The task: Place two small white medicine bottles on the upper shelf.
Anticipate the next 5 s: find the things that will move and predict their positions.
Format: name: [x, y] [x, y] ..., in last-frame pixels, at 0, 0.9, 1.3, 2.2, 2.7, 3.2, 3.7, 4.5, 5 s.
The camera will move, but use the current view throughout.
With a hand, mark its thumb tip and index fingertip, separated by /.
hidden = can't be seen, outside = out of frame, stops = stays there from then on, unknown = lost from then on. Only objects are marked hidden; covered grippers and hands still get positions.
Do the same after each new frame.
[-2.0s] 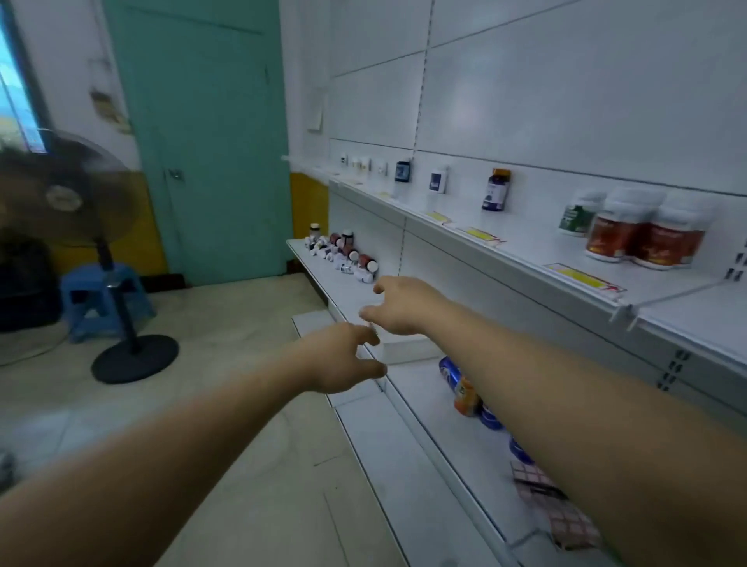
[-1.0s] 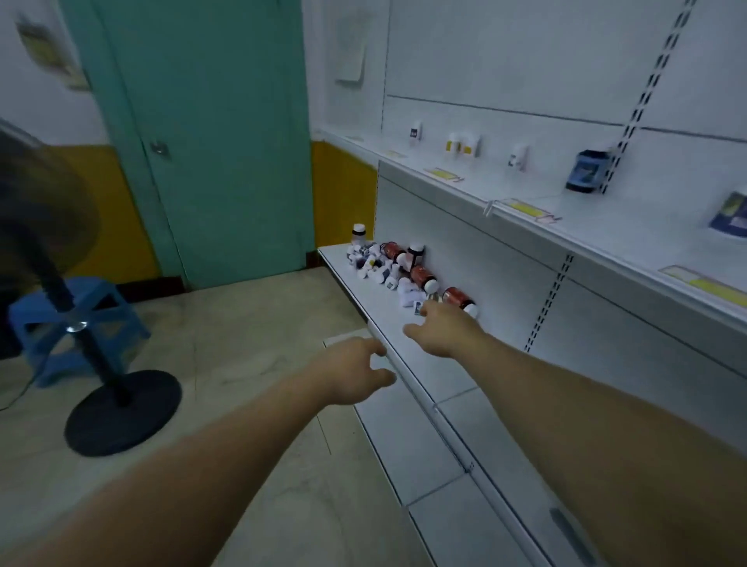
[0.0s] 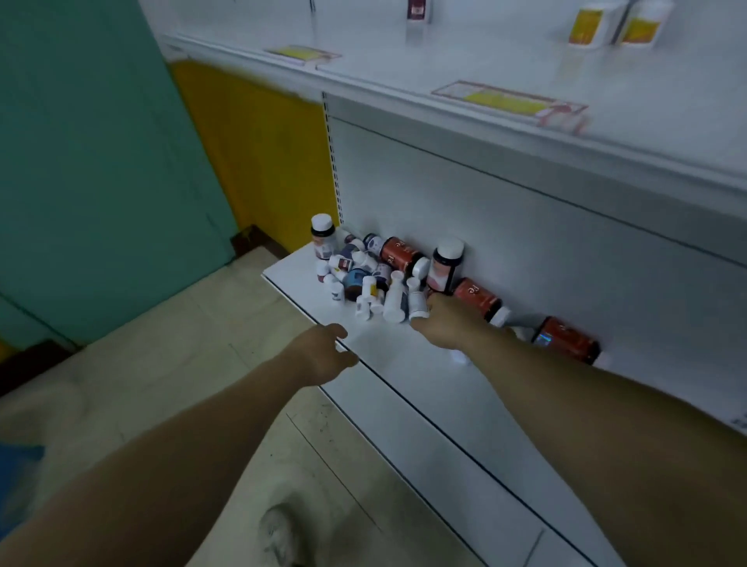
small white bottle with green label: [363, 309] [339, 291] [328, 272] [155, 156] [174, 52] [403, 16] [506, 43] [511, 40] outside
small white bottle with yellow label: [371, 289] [361, 262] [357, 253] [119, 147] [123, 40] outside [602, 17] [653, 0] [632, 7]
left hand: [359, 349]/[345, 330] [334, 296]/[347, 281] [321, 271]/[317, 266] [130, 171]/[129, 105] [139, 87]/outside [371, 40]/outside [488, 69]/outside [498, 55]/outside outside
right hand: [411, 307]/[425, 319] [356, 292]/[372, 273] [358, 265]/[366, 253] [171, 159]/[164, 113] [182, 79]/outside outside [579, 35]/outside [603, 20]/outside outside

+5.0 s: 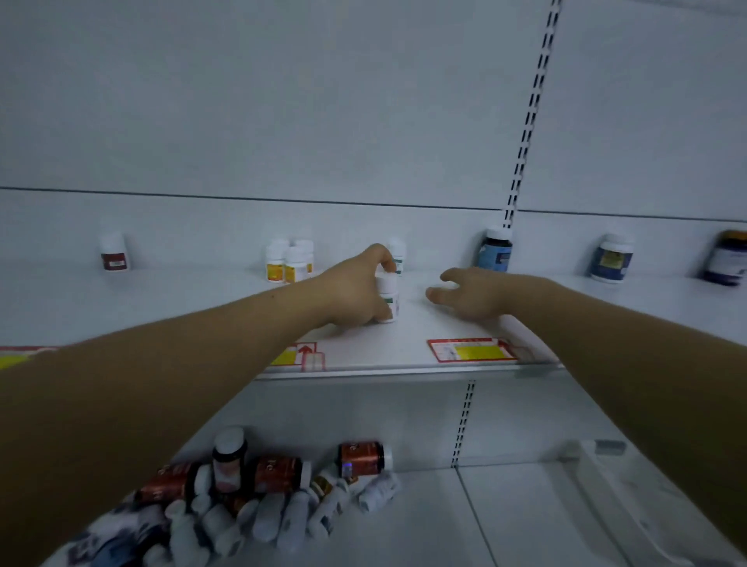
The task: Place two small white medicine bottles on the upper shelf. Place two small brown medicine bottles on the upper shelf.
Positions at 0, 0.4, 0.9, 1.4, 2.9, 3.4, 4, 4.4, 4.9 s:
small white bottle with green label: [388, 295] [400, 281] [381, 266] [380, 258] hidden hidden hidden hidden [378, 258]
small white bottle with brown label: [67, 555] [67, 555] [67, 555] [67, 555] [67, 555] [45, 557] [12, 560] outside outside
left hand: [392, 310]/[395, 269] [405, 295]/[399, 265] [381, 279]/[376, 251] [381, 270]/[373, 247] outside outside outside outside outside
right hand: [423, 288]/[444, 275] [430, 299]/[441, 284] [430, 301]/[441, 285] [430, 302]/[441, 286] outside outside outside/[66, 546] outside outside

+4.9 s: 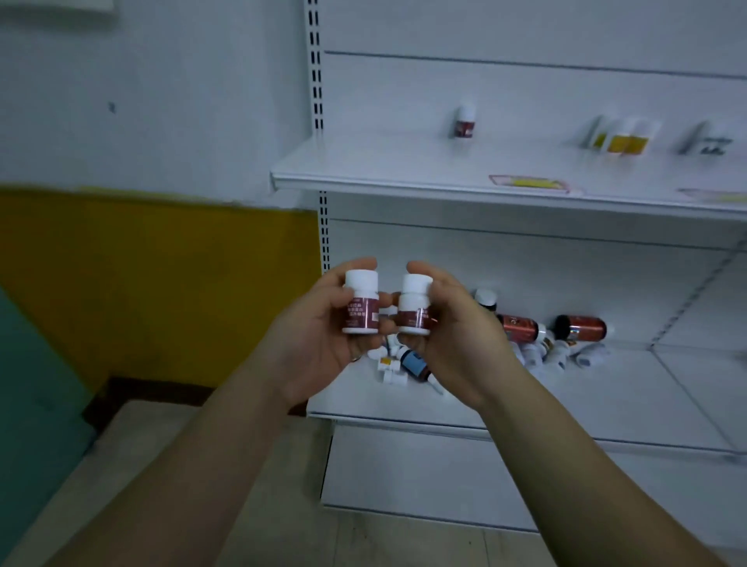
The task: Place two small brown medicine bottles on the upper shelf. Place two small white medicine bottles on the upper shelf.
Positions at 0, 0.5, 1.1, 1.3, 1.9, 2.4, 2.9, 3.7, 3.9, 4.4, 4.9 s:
small white bottle with brown label: [361, 302] [451, 141] [476, 140] [476, 137] [470, 128] stops
small white bottle with brown label: [414, 304] [537, 139] [509, 137] [498, 131] [487, 124] stops
small white bottle with green label: [396, 378] [396, 378] [396, 378] [396, 378] [396, 378] [396, 378] [396, 378] [396, 378] [396, 378] [396, 378] [411, 375]
left hand: [352, 290]/[379, 264] [450, 153]/[475, 102] [480, 148]/[484, 117] [481, 145]/[478, 115] [468, 137]/[459, 120] [476, 141]/[454, 127] [503, 177]/[473, 160] [432, 401]/[414, 372] [419, 400]/[403, 376] [392, 386]/[392, 363] [403, 373]/[399, 366]
right hand: [423, 288]/[403, 269] [544, 122]/[533, 100] [507, 129]/[507, 114] [499, 126]/[503, 114] [486, 129]/[494, 115] [496, 121]/[502, 96] [490, 138]/[493, 119] [461, 340]/[463, 316] [459, 356]/[462, 341] [433, 395]/[433, 373] [444, 367]/[439, 352]

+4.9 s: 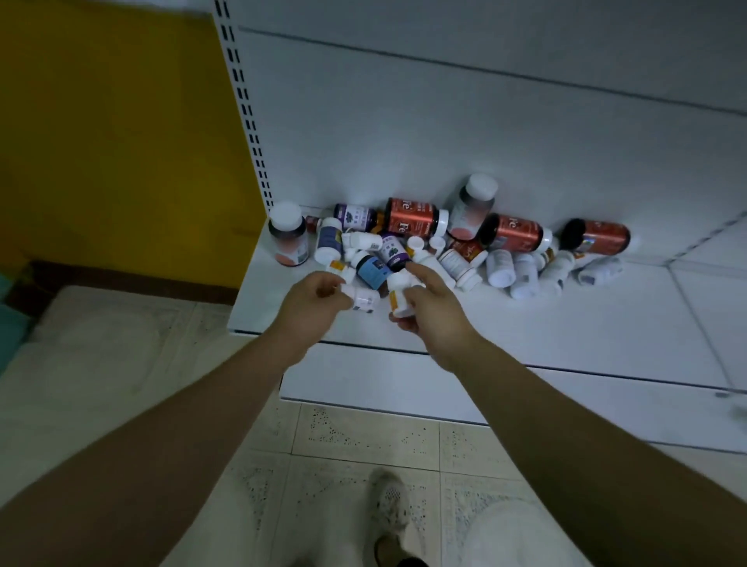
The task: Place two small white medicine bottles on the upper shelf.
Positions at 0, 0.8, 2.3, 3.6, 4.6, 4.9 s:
small white bottle with green label: [360, 298] hidden outside outside outside outside
small white bottle with yellow label: [402, 295] outside outside outside outside outside

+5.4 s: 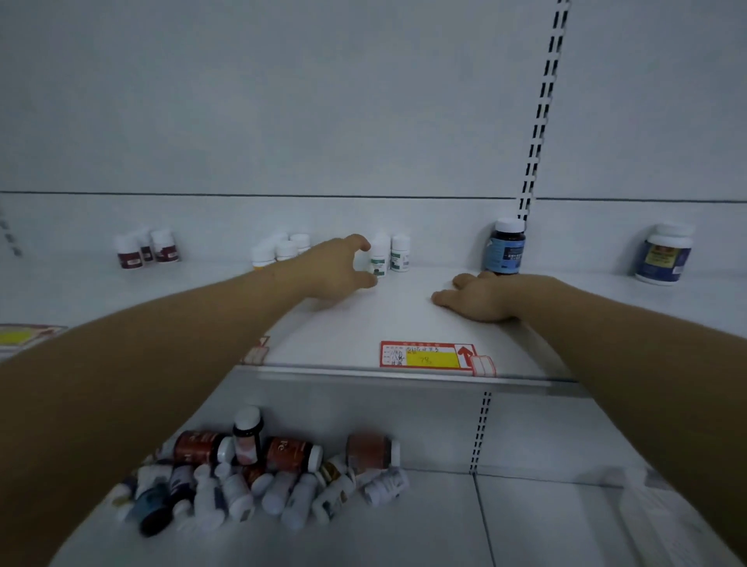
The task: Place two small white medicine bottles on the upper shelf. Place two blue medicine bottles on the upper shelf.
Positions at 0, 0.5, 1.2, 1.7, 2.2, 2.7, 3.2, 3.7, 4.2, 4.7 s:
small white bottle with yellow label: [182, 513] [182, 513] [182, 513] [182, 513] [182, 513] [156, 541] outside outside outside outside
white bottle with blue and gold label: [209, 502] [209, 502] [209, 502] [209, 502] [209, 502] [208, 548] [81, 559] outside outside outside
left hand: [378, 277]/[368, 244] [178, 362]/[186, 321] outside [134, 545]/[142, 515] [177, 546]/[193, 504] [151, 543]/[155, 531] outside/[9, 548] outside outside outside
right hand: [430, 292]/[457, 278] [210, 307]/[246, 275] outside/[21, 504] [176, 522]/[197, 498] [194, 532]/[212, 503] [190, 560]/[224, 524] [69, 551]/[65, 549] outside unknown

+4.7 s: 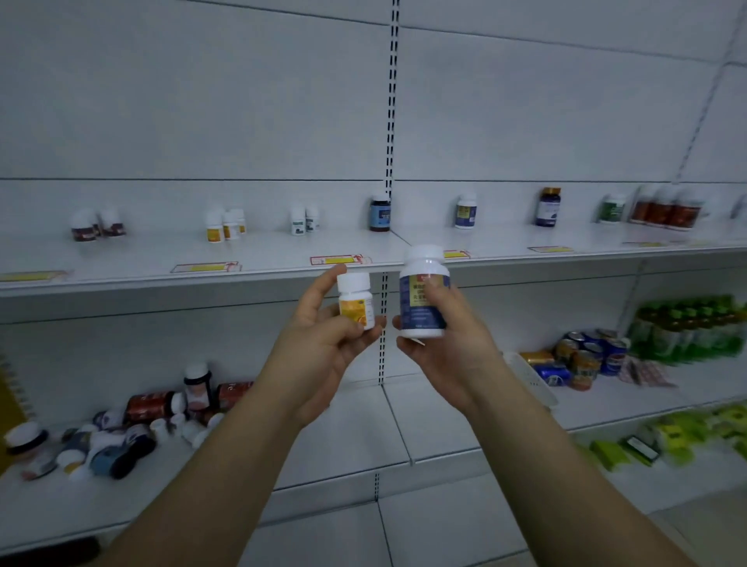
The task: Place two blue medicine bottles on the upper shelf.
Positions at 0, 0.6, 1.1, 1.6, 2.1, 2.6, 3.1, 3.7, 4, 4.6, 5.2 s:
small white bottle with yellow label: [356, 300] [211, 237] [229, 233] [232, 227] [232, 229] [232, 229] hidden hidden hidden hidden hidden
white bottle with blue and gold label: [424, 292] [276, 229] [269, 230] [271, 229] [336, 214] [465, 211] [505, 221] [487, 214] [482, 211] hidden hidden
white bottle with blue and gold label: [466, 212] [466, 212] [466, 212] [466, 212] [466, 212] [466, 212] [466, 212] [466, 212] [466, 212] [471, 213] [482, 212]
left hand: [364, 323]/[351, 263] [224, 247]/[216, 219] [234, 239]/[230, 213] [239, 234]/[231, 207] [327, 240]/[327, 217] [460, 233]/[447, 216] [498, 234]/[465, 235] [499, 240]/[466, 234] stops
right hand: [423, 282]/[402, 279] [264, 226]/[271, 215] [255, 232]/[266, 215] [259, 230]/[269, 217] [325, 209]/[334, 198] [461, 206]/[466, 195] [502, 218]/[504, 207] [488, 213]/[492, 204] [483, 212]/[489, 204] [480, 208]/[473, 191] [484, 205]/[484, 193]

